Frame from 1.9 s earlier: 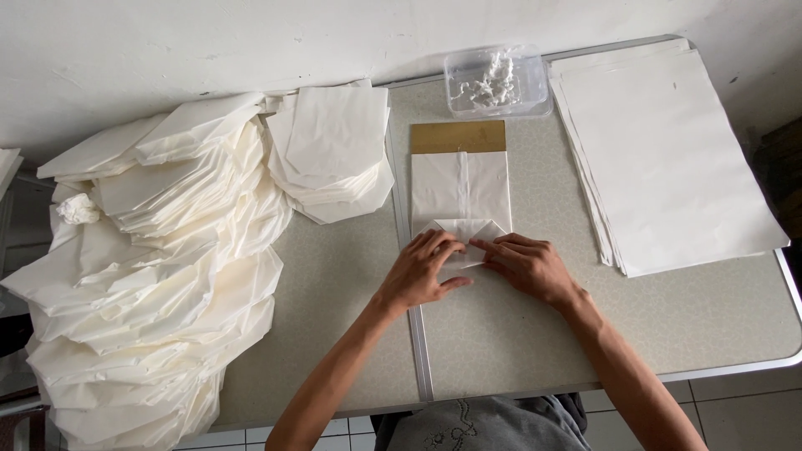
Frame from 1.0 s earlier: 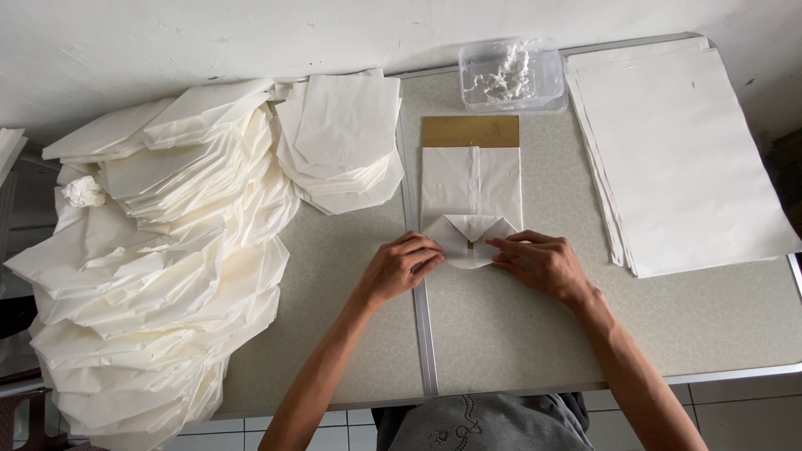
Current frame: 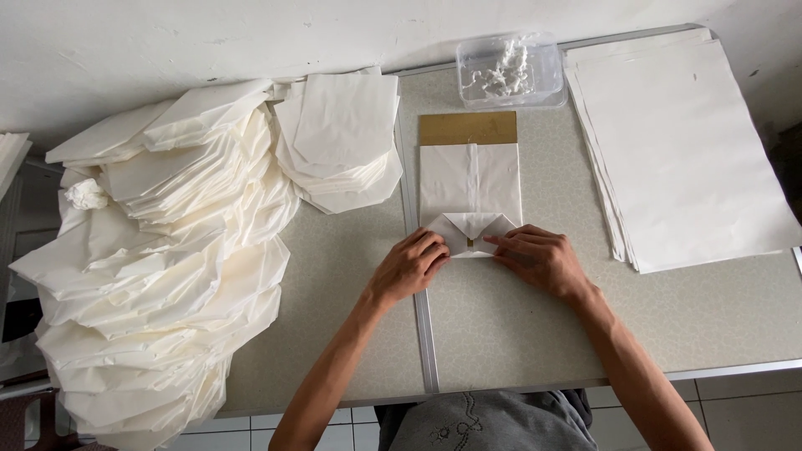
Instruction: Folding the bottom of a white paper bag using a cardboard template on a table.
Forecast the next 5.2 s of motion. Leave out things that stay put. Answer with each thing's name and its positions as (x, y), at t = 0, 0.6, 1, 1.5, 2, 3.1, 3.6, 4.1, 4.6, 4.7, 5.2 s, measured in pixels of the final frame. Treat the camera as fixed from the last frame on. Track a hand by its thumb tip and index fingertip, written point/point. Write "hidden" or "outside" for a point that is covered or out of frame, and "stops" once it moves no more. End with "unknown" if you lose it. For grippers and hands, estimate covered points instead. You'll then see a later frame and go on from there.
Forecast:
left hand: (447, 257)/(446, 256) (449, 257)/(455, 253) (449, 256)/(451, 240) (450, 255)/(453, 230) (460, 246)/(456, 218) (472, 243)/(472, 229) (475, 244)/(469, 239) (475, 261)/(473, 258) (456, 258)/(450, 254) (457, 257)/(450, 253) (461, 248)/(456, 241)
right hand: (496, 257)/(488, 243) (493, 256)/(480, 245) (494, 257)/(485, 228) (491, 248)/(483, 221) (485, 246)/(481, 220) (486, 258)/(486, 211) (489, 258)/(484, 224) (493, 263)/(483, 226) (489, 260)/(485, 221) (491, 253)/(485, 222) (483, 244)/(488, 210)

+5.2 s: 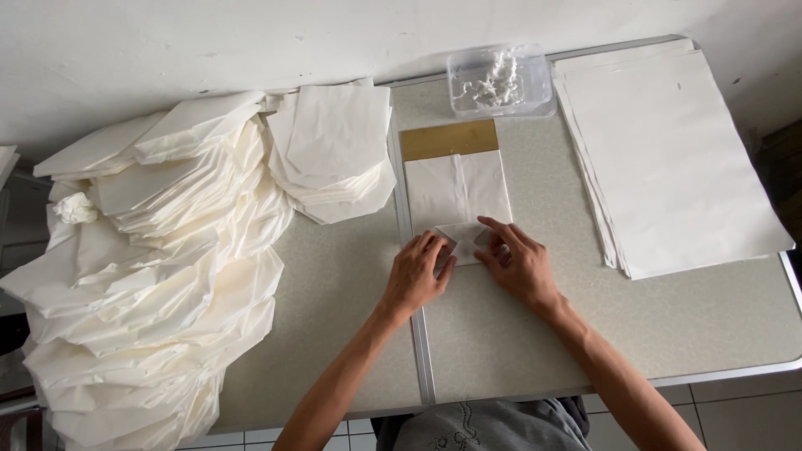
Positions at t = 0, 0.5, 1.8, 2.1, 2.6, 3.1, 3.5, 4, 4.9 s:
left hand: (455, 258)/(450, 251) (465, 249)/(443, 219) (458, 246)/(439, 216) (456, 248)/(447, 232) (461, 255)/(451, 214) (447, 249)/(450, 222) (436, 263)/(446, 214) (460, 247)/(458, 232) (455, 237)/(459, 235)
right hand: (477, 254)/(481, 220) (470, 243)/(482, 194) (470, 246)/(477, 199) (472, 249)/(471, 203) (473, 261)/(471, 206) (488, 255)/(478, 201) (499, 265)/(479, 205) (468, 247)/(467, 206) (475, 239)/(472, 203)

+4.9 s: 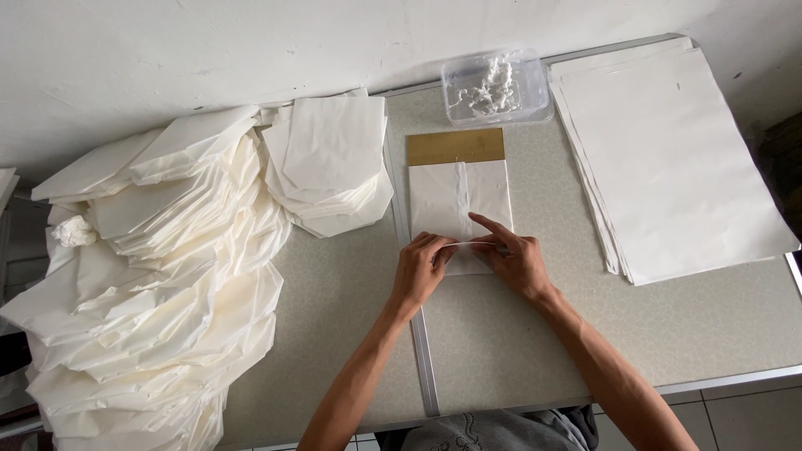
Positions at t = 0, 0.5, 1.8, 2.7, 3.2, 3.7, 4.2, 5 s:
left hand: (455, 247)/(459, 245) (450, 246)/(456, 247) (456, 273)/(459, 228) (456, 277)/(456, 230) (453, 259)/(460, 247) (459, 269)/(460, 266) (463, 280)/(455, 255) (451, 267)/(458, 267)
right hand: (475, 249)/(471, 213) (473, 245)/(468, 213) (475, 276)/(468, 214) (489, 278)/(492, 198) (479, 261)/(475, 217) (471, 270)/(464, 232) (472, 270)/(477, 214) (502, 236)/(530, 184)

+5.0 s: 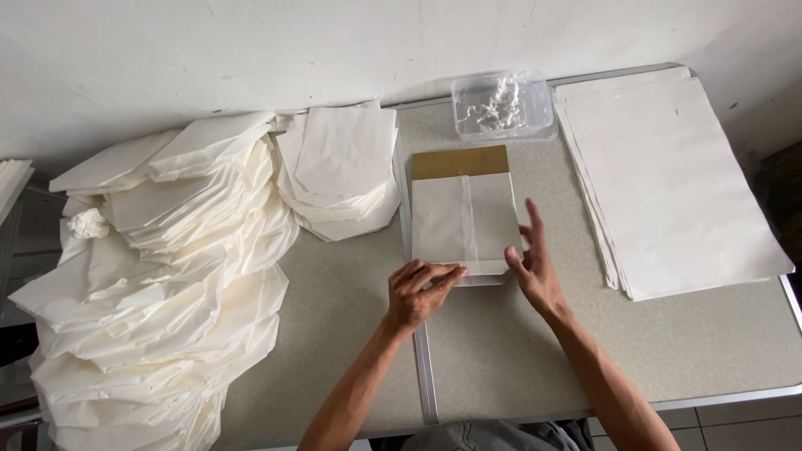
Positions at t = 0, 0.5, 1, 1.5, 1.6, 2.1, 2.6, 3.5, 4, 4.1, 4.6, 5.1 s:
white paper bag: (466, 228) (493, 228) (471, 240) (473, 242) (481, 239) (493, 237) (484, 230) (458, 226) (461, 223) (460, 223) (467, 233) (448, 222)
brown cardboard template: (460, 163) (441, 176) (391, 244) (396, 247) (398, 245) (400, 243) (392, 214) (435, 160) (468, 153) stops
left hand: (457, 273)/(464, 273) (420, 246)/(425, 224) (397, 230)/(393, 248) (408, 236)/(401, 248) (404, 233)/(396, 249) (377, 234)/(369, 255) (407, 241)/(410, 231) (443, 261)/(403, 200) (437, 252)/(443, 235) (437, 252)/(442, 235) (448, 265)/(448, 235) (468, 284)/(484, 256)
right hand: (509, 244)/(536, 196) (541, 243)/(587, 184) (537, 224)/(535, 192) (539, 227)/(544, 195) (547, 223)/(549, 196) (521, 234)/(545, 198) (511, 233)/(526, 219) (471, 284)/(480, 228) (511, 240)/(518, 205) (508, 242)/(512, 207) (505, 242)/(511, 209) (494, 250)/(496, 217)

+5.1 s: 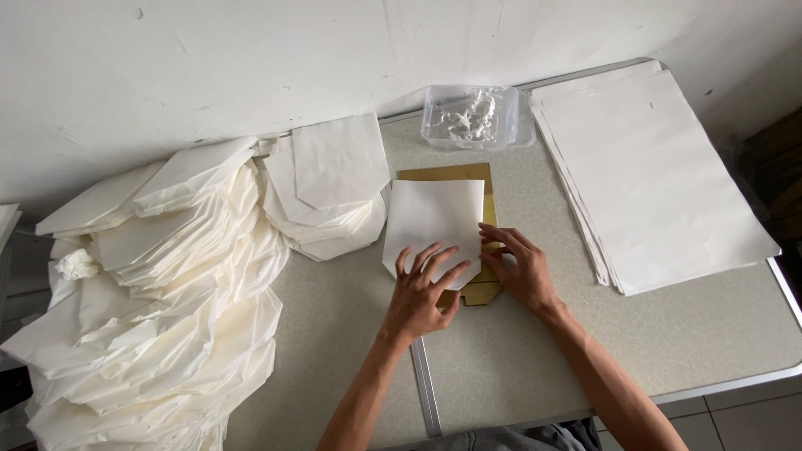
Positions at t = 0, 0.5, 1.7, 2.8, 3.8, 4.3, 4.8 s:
left hand: (459, 293)/(472, 265) (460, 287)/(466, 279) (449, 282)/(453, 276) (455, 283)/(451, 279) (463, 286)/(451, 290) (462, 287)/(453, 288) (450, 288)/(455, 273)
right hand: (481, 258)/(480, 225) (467, 270)/(471, 226) (465, 279)/(449, 256) (467, 275)/(461, 236) (476, 252)/(475, 216) (489, 215)/(494, 183) (486, 234)/(488, 199)

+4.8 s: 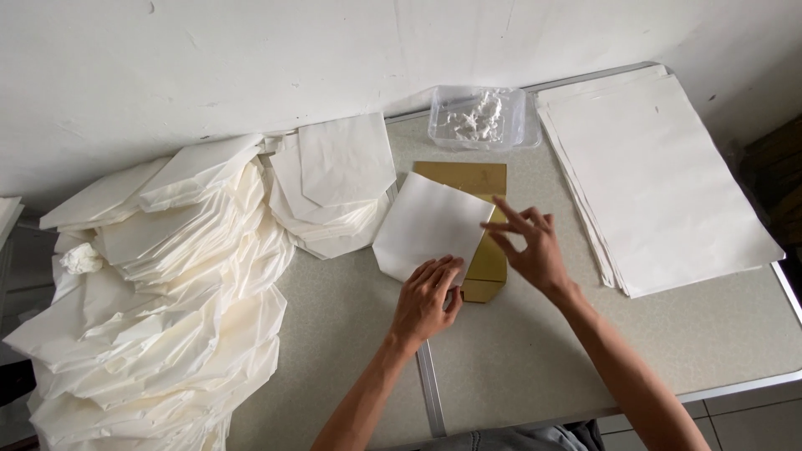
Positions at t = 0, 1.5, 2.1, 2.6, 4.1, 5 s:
left hand: (457, 287)/(461, 272) (456, 286)/(454, 286) (455, 284)/(450, 290) (457, 283)/(455, 283) (457, 275)/(458, 268) (457, 276)/(458, 270)
right hand: (492, 233)/(495, 198) (462, 277)/(454, 248) (481, 239)/(481, 202) (492, 204)/(495, 175) (471, 265)/(456, 246) (501, 186)/(482, 169)

